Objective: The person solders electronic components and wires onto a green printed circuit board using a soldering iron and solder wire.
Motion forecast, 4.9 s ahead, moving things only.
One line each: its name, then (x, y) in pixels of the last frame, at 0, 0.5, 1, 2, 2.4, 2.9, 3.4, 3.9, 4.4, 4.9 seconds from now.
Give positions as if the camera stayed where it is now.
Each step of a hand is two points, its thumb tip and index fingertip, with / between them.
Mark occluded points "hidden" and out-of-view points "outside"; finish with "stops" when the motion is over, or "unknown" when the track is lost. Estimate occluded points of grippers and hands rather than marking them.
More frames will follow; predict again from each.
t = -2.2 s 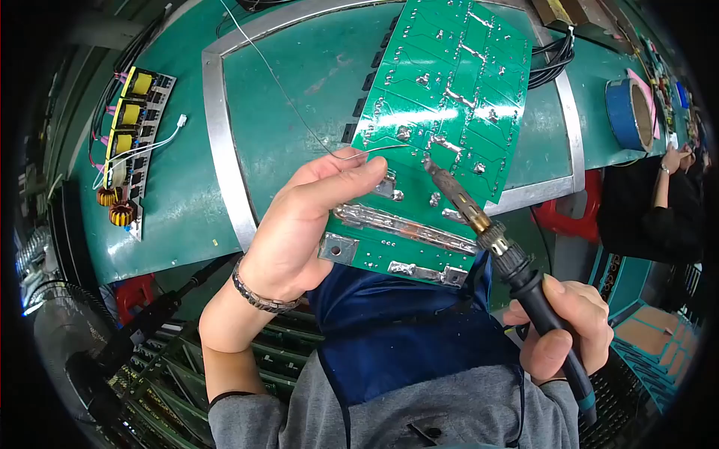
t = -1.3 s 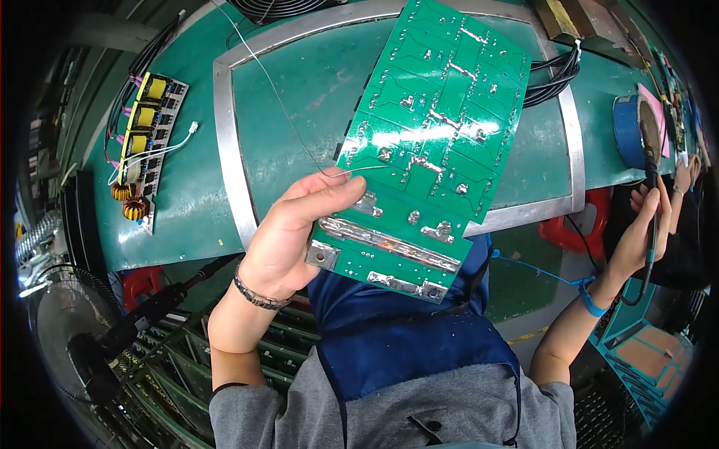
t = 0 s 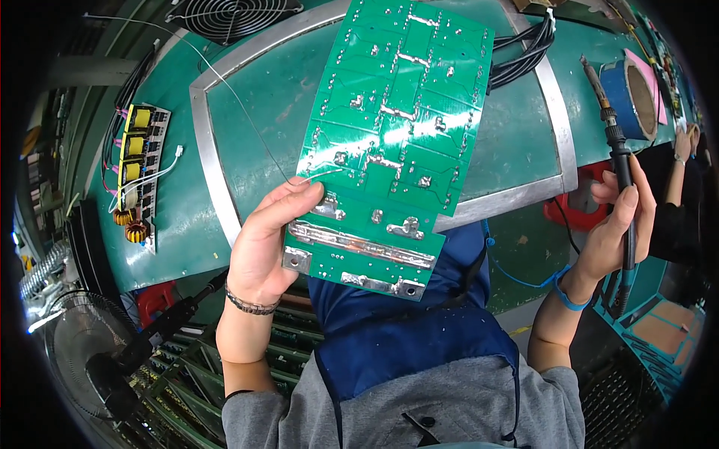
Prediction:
green circuit board with yellow transformers and cables: (391, 146) (392, 152) (387, 147) (394, 136) (393, 138) (394, 163) (389, 140) (346, 133) (335, 137) (344, 117)
soldering iron with black handle: (620, 163) (626, 165) (630, 156) outside outside stops
thin silver solder wire: (249, 121) (251, 115) (252, 113) (245, 100) (243, 93) (197, 45) stops
left hand: (311, 187)/(332, 175) (311, 182)/(333, 166) (301, 178)/(345, 161) (288, 189)/(326, 176) (286, 171)/(315, 163) (269, 204)/(279, 163) (256, 146)/(272, 157) (233, 53)/(299, 84) (243, 61)/(300, 96) (246, 182)/(238, 162)
right hand: (633, 187)/(633, 159) (640, 194)/(639, 164) (647, 188)/(646, 159) (598, 9)/(577, 3) (425, 10)/(430, 9) (522, 159)/(526, 144) (559, 109)/(514, 78) (540, 65)/(483, 52) (550, 67)/(486, 48) (534, 28)/(474, 21)

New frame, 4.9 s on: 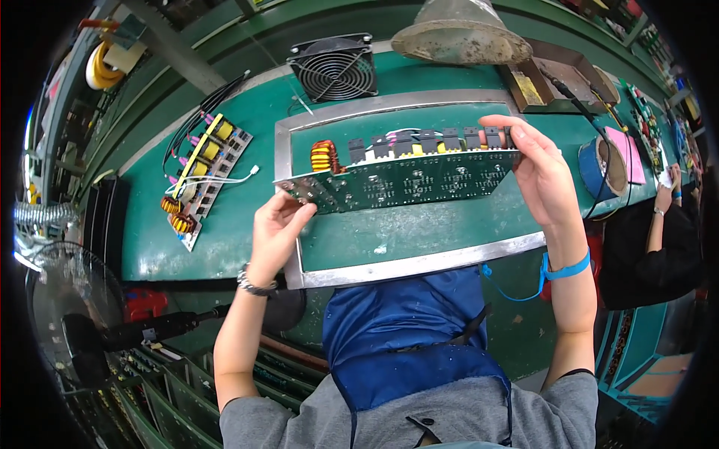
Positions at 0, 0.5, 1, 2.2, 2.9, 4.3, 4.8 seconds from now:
green circuit board with yellow transformers and cables: (404, 174) (381, 143) (465, 83) (468, 177) (457, 167) (466, 234) (382, 199)
left hand: (312, 210)/(308, 193) (255, 134)/(254, 109) (572, 167)/(559, 162) (421, 116)/(423, 139) (396, 86)/(401, 114) (442, 218)/(442, 196) (287, 255)/(299, 212)
right hand: (516, 127)/(486, 124) (525, 140)/(490, 126) (618, 162)/(601, 136) (584, 165)/(546, 154) (584, 152)/(548, 145) (584, 243)/(553, 203) (580, 223)/(549, 193)

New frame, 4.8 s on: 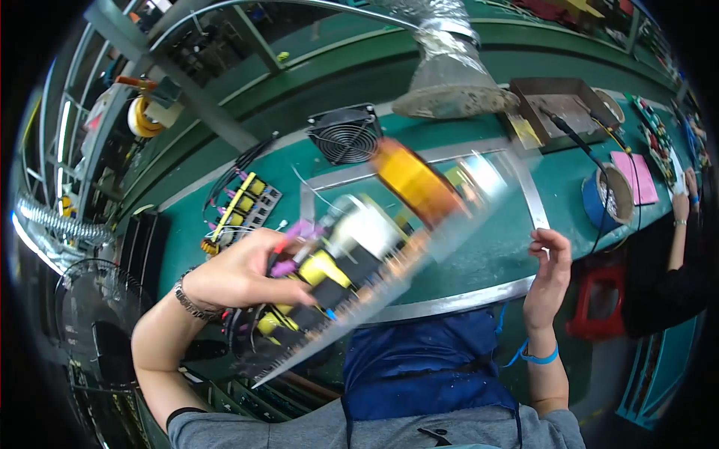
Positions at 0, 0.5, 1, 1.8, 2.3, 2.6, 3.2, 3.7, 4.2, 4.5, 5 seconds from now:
green circuit board with yellow transformers and cables: (371, 258) (260, 82) (307, 57) (296, 88) stops
green circuit board with yellow transformers and cables: (242, 213) (242, 213) (242, 213) (242, 213) (242, 213) (239, 229) (240, 266) (415, 250) (429, 260) stops
soldering iron with black handle: (565, 128) (565, 128) (565, 128) (565, 128) (565, 128) (565, 128) (565, 128) (565, 128) (565, 128) (565, 128) (578, 123)
thin silver solder wire: (312, 191) (312, 191) (312, 191) (312, 191) (312, 191) (312, 191) (312, 191) (312, 191) (312, 191) (285, 198) (280, 203)
left hand: (295, 302)/(307, 269) (237, 89)/(254, 82) (288, 47)/(298, 40) (195, 229)/(202, 216) (205, 264)/(199, 242) (204, 262)/(203, 247) (183, 231)/(200, 234) (365, 190)/(384, 192) (351, 215)/(349, 202) (347, 212)/(344, 207) (335, 206)/(339, 196)
right hand: (570, 259)/(541, 233) (513, 247)/(498, 242) (512, 257)/(495, 264) (521, 255)/(495, 263) (511, 252)/(492, 262) (504, 251)/(487, 263) (431, 290)/(424, 276) (466, 311)/(457, 293) (490, 298)/(488, 276) (591, 144)/(569, 148) (601, 138)/(589, 134)

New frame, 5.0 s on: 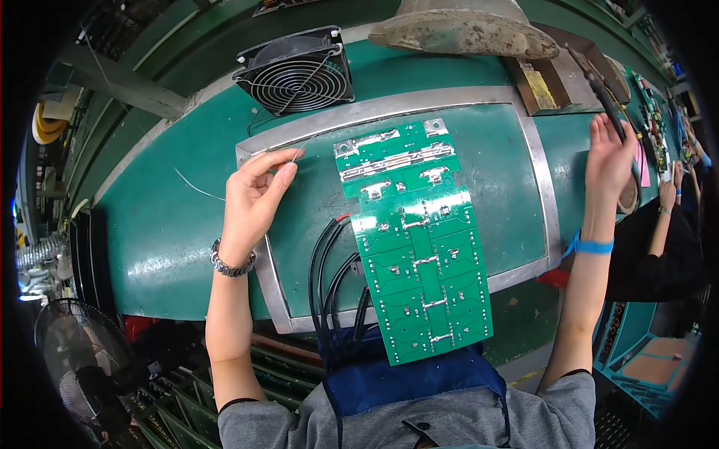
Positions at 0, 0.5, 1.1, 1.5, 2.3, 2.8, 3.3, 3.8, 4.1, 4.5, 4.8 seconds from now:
soldering iron with black handle: (603, 99) (592, 199) (573, 230) (569, 224) (546, 218) (551, 231) (557, 249) (559, 274) (553, 282) (550, 300) (561, 311)
thin silver solder wire: (213, 196) (214, 175) (283, 185) (271, 195) (263, 181) (272, 181) (279, 185) (285, 192) (290, 195) (297, 208) (295, 208)
left hand: (295, 170)/(299, 155) (299, 170)/(304, 147) (433, 247)/(452, 226) (416, 250)/(435, 232) (404, 234)/(425, 209) (416, 240)/(435, 226) (422, 254)/(445, 239) (427, 275)/(450, 260) (429, 278)/(454, 264) (434, 295)/(461, 280) (432, 306)/(458, 292)
right hand: (626, 125)/(611, 114) (619, 228)/(610, 201) (605, 249)/(596, 227) (601, 243)/(592, 224) (572, 220)/(567, 209) (581, 232)/(572, 221) (584, 252)/(574, 241) (583, 279)/(576, 263) (572, 292)/(569, 276) (572, 311)/(567, 294) (581, 320)/(573, 304)

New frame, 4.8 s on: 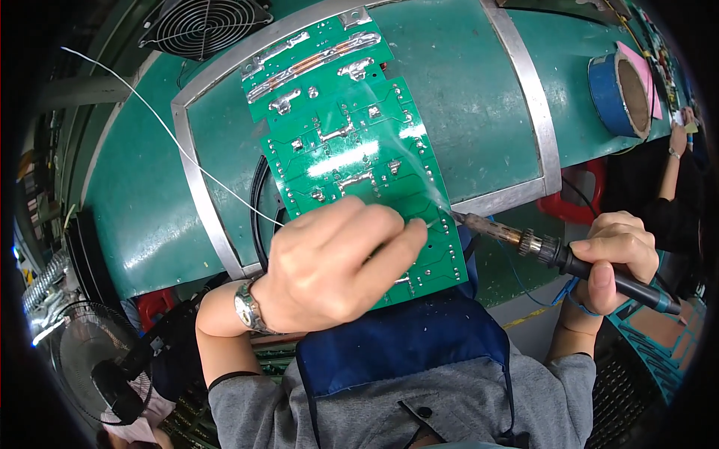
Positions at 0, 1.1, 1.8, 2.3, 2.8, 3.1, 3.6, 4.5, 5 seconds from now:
soldering iron with black handle: (559, 256) hidden hidden (584, 45) (631, 29) (630, 43) (578, 237) (570, 258) (569, 272)
thin silver solder wire: (185, 154) (209, 92) (208, 119) (228, 59) (211, 227) (203, 199) (211, 198) (221, 202) (226, 190)
left hand: (385, 245)/(413, 225) (427, 284)/(409, 281) (436, 280)/(414, 271) (467, 301)/(470, 291) (381, 293)/(390, 280) (367, 267)/(374, 254) (385, 257)/(400, 239) (398, 272)/(423, 253) (395, 264)/(431, 248)

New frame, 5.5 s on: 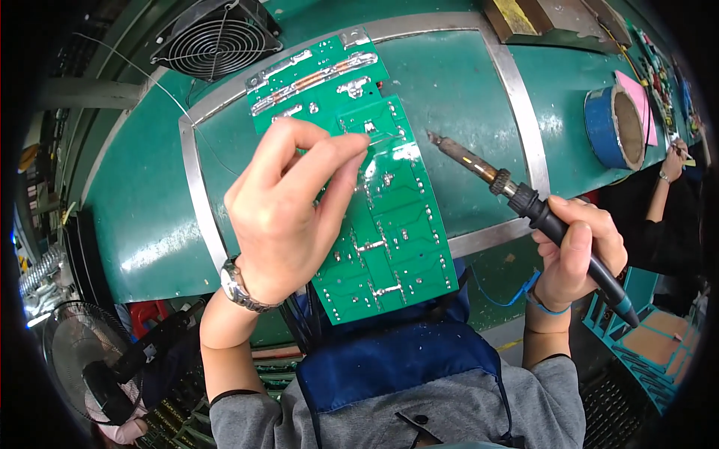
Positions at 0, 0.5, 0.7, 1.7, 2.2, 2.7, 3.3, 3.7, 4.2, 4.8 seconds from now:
soldering iron with black handle: (534, 210) (505, 177) (504, 176) (514, 229) (506, 238) (510, 265) (511, 290) (520, 305) (513, 311) (523, 288)
thin silver solder wire: (197, 126) (193, 121) (196, 122) (209, 130) (212, 138) (219, 137) (219, 152) (225, 164) (225, 168) (214, 177)
left hand: (346, 154)/(359, 140) (344, 142)/(355, 119) (346, 138)/(363, 119) (366, 184)/(380, 166) (373, 185)/(387, 170) (377, 210)/(398, 187) (391, 233)/(408, 219) (395, 255)/(416, 241) (397, 255)/(418, 241) (391, 239)/(404, 225)
right hand: (572, 221)/(559, 192) (532, 175)/(521, 162) (530, 174)/(521, 162) (554, 244)/(541, 221) (539, 252)/(531, 232) (535, 283)/(532, 258) (535, 312)/(532, 284) (549, 324)/(539, 297) (534, 331)/(531, 302) (554, 304)/(544, 283)

